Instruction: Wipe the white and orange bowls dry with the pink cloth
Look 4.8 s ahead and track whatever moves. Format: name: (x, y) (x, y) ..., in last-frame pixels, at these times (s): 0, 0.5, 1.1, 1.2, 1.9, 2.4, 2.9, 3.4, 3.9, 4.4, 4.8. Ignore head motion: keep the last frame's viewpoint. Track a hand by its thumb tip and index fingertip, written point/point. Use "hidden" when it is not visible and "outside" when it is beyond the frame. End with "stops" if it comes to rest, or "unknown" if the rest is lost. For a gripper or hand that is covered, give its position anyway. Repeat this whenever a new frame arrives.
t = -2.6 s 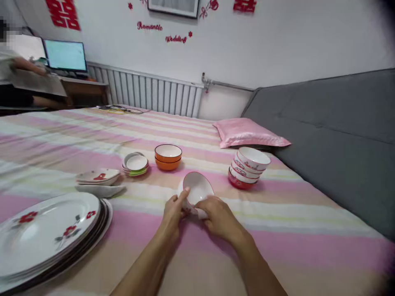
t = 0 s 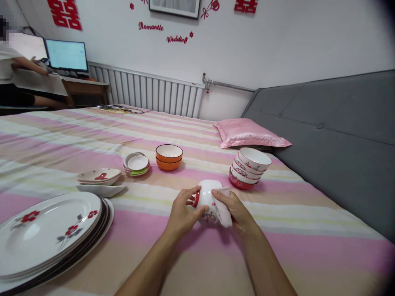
white bowl with red base: (207, 201) (201, 194) (199, 187) (201, 187) (206, 203) (205, 201) (202, 200) (200, 197) (200, 197) (198, 191) (199, 187)
pale pink cloth: (223, 207) (214, 222) (213, 214) (214, 213) (225, 203) (216, 197) (210, 199) (210, 207) (206, 217) (207, 208) (211, 202)
left hand: (207, 206)/(202, 188) (199, 195)/(193, 184) (198, 195)/(193, 194) (199, 198)/(195, 194) (208, 208)/(202, 190) (204, 200)/(197, 187) (199, 196)/(193, 187) (198, 195)/(192, 188) (197, 193)/(190, 187) (192, 191)/(181, 183) (196, 201)/(190, 201)
right hand: (212, 191)/(208, 193) (199, 219)/(196, 210) (199, 207)/(198, 198) (200, 205)/(199, 197) (223, 180)/(209, 187) (214, 188)/(213, 186) (205, 190)/(204, 186) (204, 206)/(199, 198) (203, 225)/(198, 215) (199, 217)/(199, 208) (201, 205)/(201, 198)

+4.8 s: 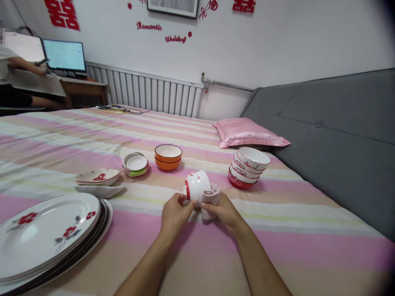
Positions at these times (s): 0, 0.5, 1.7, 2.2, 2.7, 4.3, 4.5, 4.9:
white bowl with red base: (198, 187) (205, 193) (187, 195) hidden hidden (192, 202) stops
pale pink cloth: (210, 201) (222, 192) (200, 213) (204, 202) (214, 193) (206, 204) (207, 201) (232, 184)
left hand: (195, 202)/(189, 201) (196, 197)/(196, 200) (192, 189)/(181, 192) unknown
right hand: (200, 205)/(200, 198) (213, 189)/(212, 184) (197, 223)/(189, 210) (198, 218)/(199, 191) (211, 191)/(216, 181) (217, 198)/(214, 196) (211, 204)/(215, 185) (236, 182)/(237, 180)

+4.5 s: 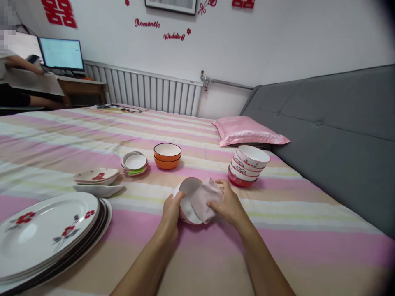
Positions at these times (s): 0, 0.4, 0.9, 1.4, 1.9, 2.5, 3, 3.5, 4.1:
white bowl with red base: (191, 201) (192, 200) (201, 207) (206, 217) (203, 211) (204, 212) (207, 222) (211, 230) (209, 225)
pale pink cloth: (206, 200) (231, 182) (246, 177) (224, 186) (204, 207) (207, 206) (209, 210) (212, 216) (211, 212)
left hand: (186, 192)/(186, 197) (183, 192)/(184, 196) (189, 194)/(191, 196) (195, 201)/(198, 202) (193, 196)/(199, 192) (194, 199)/(198, 199) (198, 204)/(202, 203) (205, 214)/(212, 207) (203, 210)/(208, 205)
right hand: (210, 203)/(214, 183) (235, 180)/(236, 178) (253, 173)/(252, 170) (230, 184)/(223, 179) (211, 226)/(206, 199) (215, 191)/(209, 182) (209, 195)/(205, 181) (210, 204)/(199, 194) (212, 200)/(203, 196)

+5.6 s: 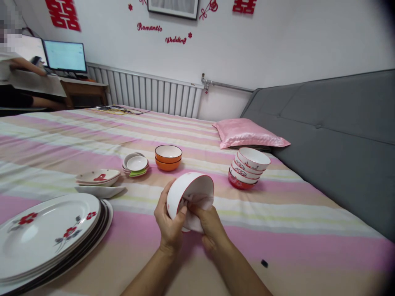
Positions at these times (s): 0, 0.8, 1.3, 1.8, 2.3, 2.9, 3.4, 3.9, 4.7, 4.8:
white bowl with red base: (190, 198) (205, 196) (204, 216) (206, 216) (206, 211) (198, 202) (192, 198) (195, 196) (203, 215) (204, 217)
pale pink cloth: (197, 210) (213, 201) (208, 203) (212, 203) (217, 192) (206, 202) (197, 208) (198, 211) (207, 202) (206, 203)
left hand: (185, 203)/(174, 181) (200, 200)/(196, 181) (205, 219)/(207, 202) (202, 220)/(206, 202) (203, 214)/(202, 193) (191, 204)/(187, 184) (183, 205)/(178, 184) (189, 204)/(181, 183) (203, 217)/(205, 203) (201, 218)/(204, 205)
right hand: (187, 203)/(188, 195) (218, 190)/(214, 182) (216, 204)/(201, 193) (217, 204)/(201, 191) (220, 200)/(207, 184) (206, 191)/(203, 186) (192, 198)/(193, 190) (188, 203)/(189, 195) (216, 204)/(201, 192) (216, 205)/(200, 194)

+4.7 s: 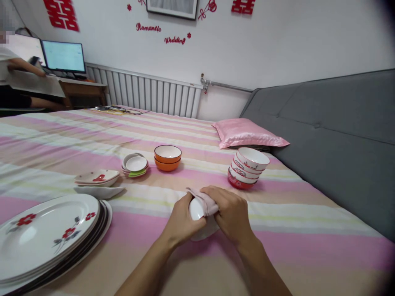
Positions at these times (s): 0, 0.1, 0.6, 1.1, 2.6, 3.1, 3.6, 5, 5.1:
white bowl with red base: (202, 215) (203, 217) (204, 214) (198, 204) (180, 191) (193, 197) (199, 201) (195, 202) (195, 202)
pale pink cloth: (206, 202) (205, 203) (216, 195) (215, 188) (223, 190) (207, 199) hidden (193, 197) (193, 195)
left hand: (202, 217)/(204, 203) (200, 218)/(203, 205) (202, 216)/(206, 195) (191, 206)/(192, 186) (170, 188)/(170, 188) (195, 192)/(183, 191) (201, 198)/(192, 193) (188, 191)/(188, 189) (188, 192)/(188, 189)
right hand: (215, 204)/(200, 192) (215, 205)/(199, 194) (220, 202)/(205, 187) (211, 191)/(206, 180) (224, 185)/(229, 181) (200, 196)/(206, 188) unknown

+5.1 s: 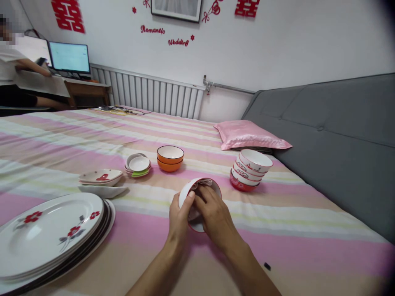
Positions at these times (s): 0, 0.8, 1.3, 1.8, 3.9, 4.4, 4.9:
pale pink cloth: (197, 196) (205, 200) (204, 206) (208, 205) (206, 197) (202, 203) (200, 208)
left hand: (192, 192)/(192, 190) (199, 195)/(189, 190) stops
right hand: (197, 202)/(187, 194) (205, 212)/(196, 193) (195, 207)/(192, 198) (203, 194)/(200, 190) (213, 206)/(200, 189) (207, 213)/(192, 205) (206, 220)/(195, 222)

